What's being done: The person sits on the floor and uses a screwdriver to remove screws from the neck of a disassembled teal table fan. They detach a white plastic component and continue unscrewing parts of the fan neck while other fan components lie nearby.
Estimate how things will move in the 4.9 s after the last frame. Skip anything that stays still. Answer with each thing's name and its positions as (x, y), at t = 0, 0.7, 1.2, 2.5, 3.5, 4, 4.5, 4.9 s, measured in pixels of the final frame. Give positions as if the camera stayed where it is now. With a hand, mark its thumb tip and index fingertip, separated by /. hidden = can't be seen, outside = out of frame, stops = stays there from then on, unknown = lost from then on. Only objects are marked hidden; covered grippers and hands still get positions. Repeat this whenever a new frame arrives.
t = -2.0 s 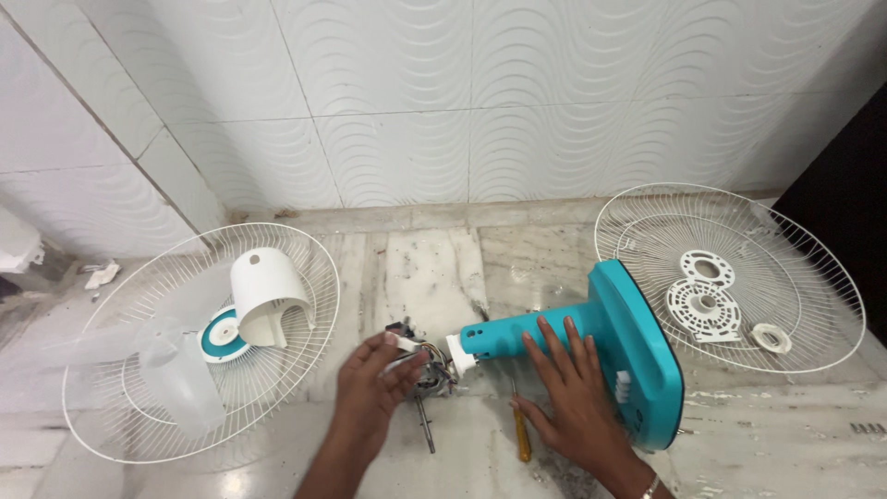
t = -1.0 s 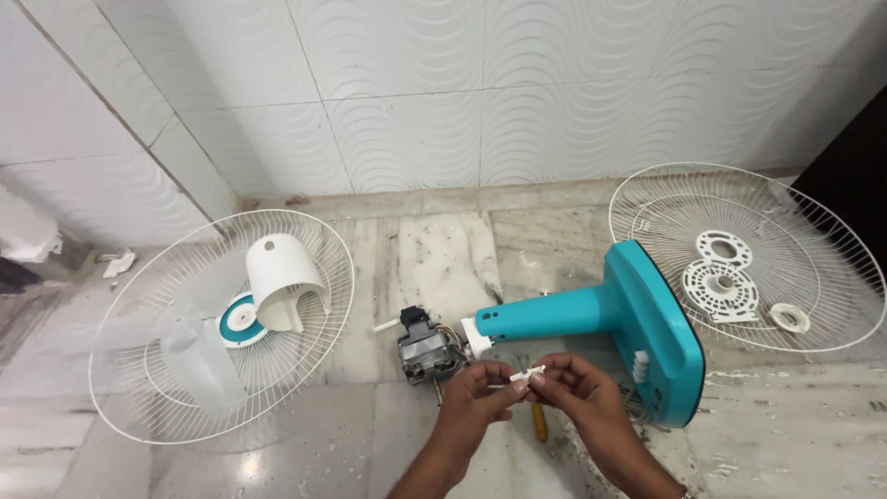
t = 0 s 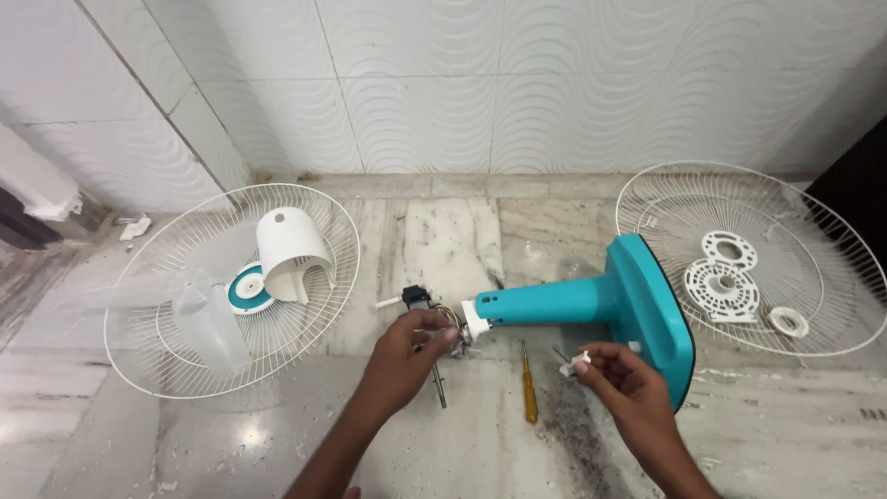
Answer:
small white plastic piece with metal pin: (575, 365) (567, 365) (580, 354) (542, 331) (553, 336) (593, 317) (697, 288) (804, 301)
left hand: (450, 336)/(445, 330) (477, 332)/(405, 296) (467, 336)/(407, 294) (540, 341)/(535, 329) (543, 345)/(527, 338) (482, 318)/(479, 318) (482, 345)/(457, 293) (481, 354)/(468, 308)
right hand: (584, 367)/(579, 354) (568, 375)/(574, 359) (579, 363)/(585, 346) (568, 343)/(562, 323) (569, 349)/(561, 337) (614, 320)/(603, 308) (716, 290)/(708, 277) (821, 307)/(812, 299)

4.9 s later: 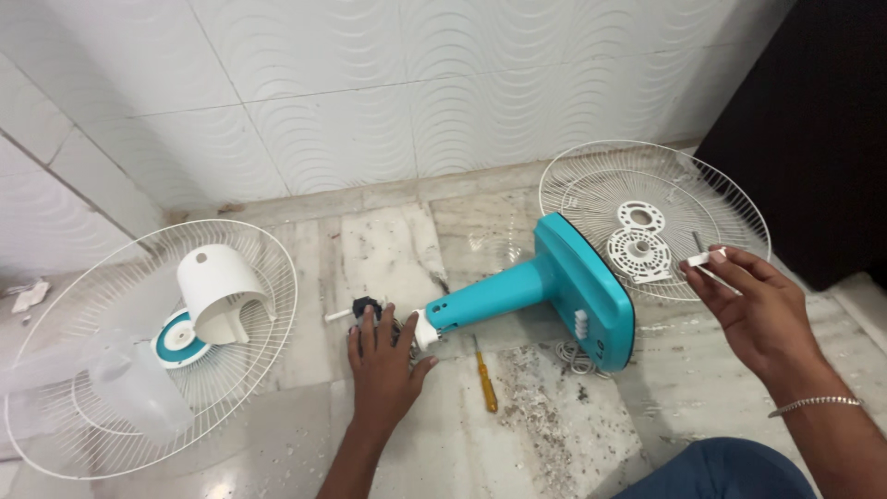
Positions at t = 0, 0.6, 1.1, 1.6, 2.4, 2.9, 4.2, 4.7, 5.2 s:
small white plastic piece with metal pin: (705, 258) (736, 336) (736, 350) (732, 345) (746, 342) stops
left hand: (433, 360)/(413, 316) (431, 361)/(414, 317) (429, 363)/(415, 315) (429, 361)/(414, 316) (428, 359)/(413, 315) (428, 361)/(415, 312) (417, 350)/(384, 316) (419, 350)/(383, 311) (437, 343)/(399, 296)
right hand: (720, 261)/(712, 255) (750, 338)/(749, 338) (752, 345)/(753, 347) (729, 354)/(752, 349) (727, 345)/(751, 336) (702, 289)/(721, 277) (517, 348)/(519, 301) (516, 351)/(511, 299) (494, 372)/(501, 357)

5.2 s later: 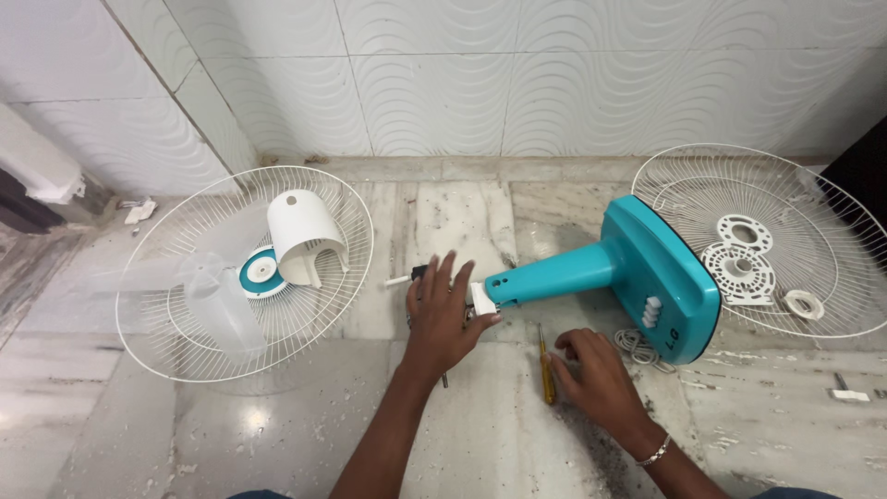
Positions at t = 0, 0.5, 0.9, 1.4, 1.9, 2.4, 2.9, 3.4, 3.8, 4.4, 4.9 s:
yellow-handled screwdriver: (546, 369) (543, 358) (537, 363) (552, 346) (575, 318) (574, 308) (567, 320) (566, 319) (550, 325) (540, 320) (535, 307)
teal fan stand with motor: (607, 268) (610, 263) (603, 266) (618, 283) (613, 268) (624, 259) (622, 257) (620, 256) stops
left hand: (499, 318)/(468, 265) (507, 318)/(484, 278) (503, 322)/(480, 274) (498, 340)/(490, 282) (502, 333)/(487, 278) (521, 334)/(501, 283) (524, 309)/(502, 280) (521, 308)/(502, 280) (522, 310)/(499, 272) stops
right hand: (552, 359)/(561, 345) (540, 379)/(559, 376) (549, 383)/(560, 378) (561, 360)/(567, 348) (593, 331)/(595, 317) (586, 325)/(589, 307) (570, 337)/(579, 315) (569, 338)/(578, 313) (558, 348)/(562, 318) (542, 337)/(545, 311) (533, 324)/(539, 296)

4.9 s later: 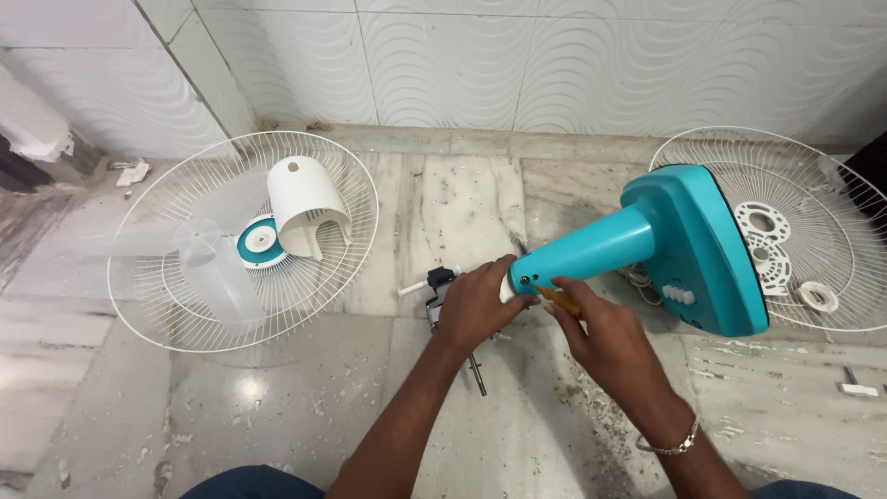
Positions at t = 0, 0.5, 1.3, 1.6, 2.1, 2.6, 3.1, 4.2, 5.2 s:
yellow-handled screwdriver: (556, 297) (569, 301) (554, 302) (547, 300) (543, 295) (547, 298) (579, 293) (548, 298) (570, 300)
right hand: (550, 314)/(558, 285) (564, 306)/(577, 298) (551, 307)/(569, 311) (544, 309)/(561, 315) (559, 318)/(554, 298) (551, 327)/(547, 297) (580, 305)/(589, 285) (546, 316)/(551, 297) (572, 312)/(579, 292)

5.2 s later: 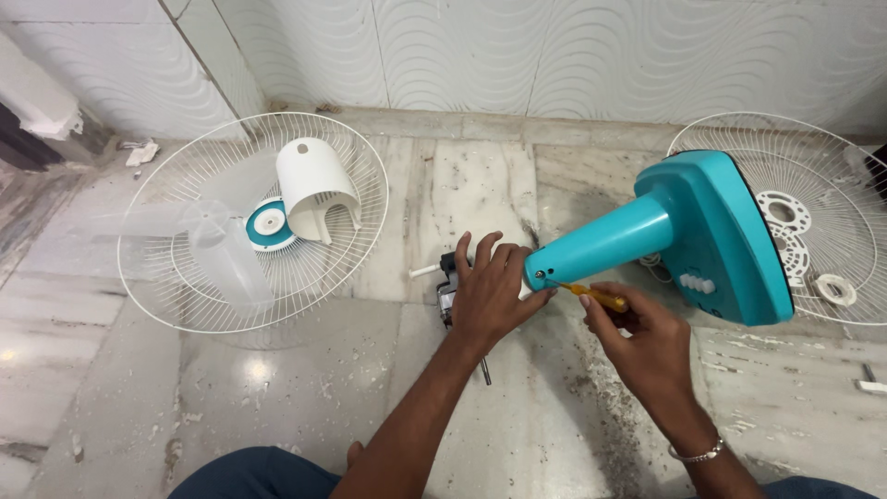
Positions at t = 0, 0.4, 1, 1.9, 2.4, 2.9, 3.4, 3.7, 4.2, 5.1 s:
yellow-handled screwdriver: (585, 292) (576, 296) (560, 293) (578, 293) (556, 291) (581, 292) (573, 295) (564, 300) (573, 294) (557, 288)
right hand: (587, 305)/(595, 285) (574, 308)/(579, 289) (588, 316)/(555, 290) (573, 306)/(583, 288) (580, 318)/(564, 293) (576, 305)/(588, 285) (568, 310)/(578, 289) (561, 317)/(569, 293) (573, 313)/(579, 286) (590, 315)/(564, 289)

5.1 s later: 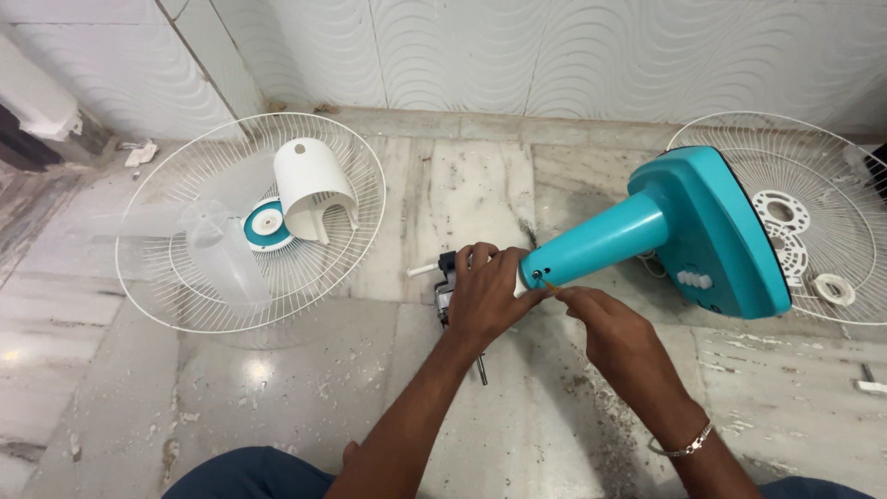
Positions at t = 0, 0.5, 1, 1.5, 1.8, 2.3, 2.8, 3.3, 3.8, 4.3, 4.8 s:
yellow-handled screwdriver: (554, 288) (574, 297) (573, 297) (572, 297) (561, 297) (579, 290) (572, 297) (572, 298) (565, 301) (573, 297) (555, 292)
right hand: (587, 315)/(561, 290) (566, 311)/(576, 289) (567, 307)/(577, 288) (565, 307)/(575, 290) (576, 317)/(564, 290) (574, 306)/(582, 281) (564, 312)/(574, 289) (563, 312)/(573, 288) (578, 316)/(564, 290) (565, 312)/(573, 289) (579, 320)/(562, 294)

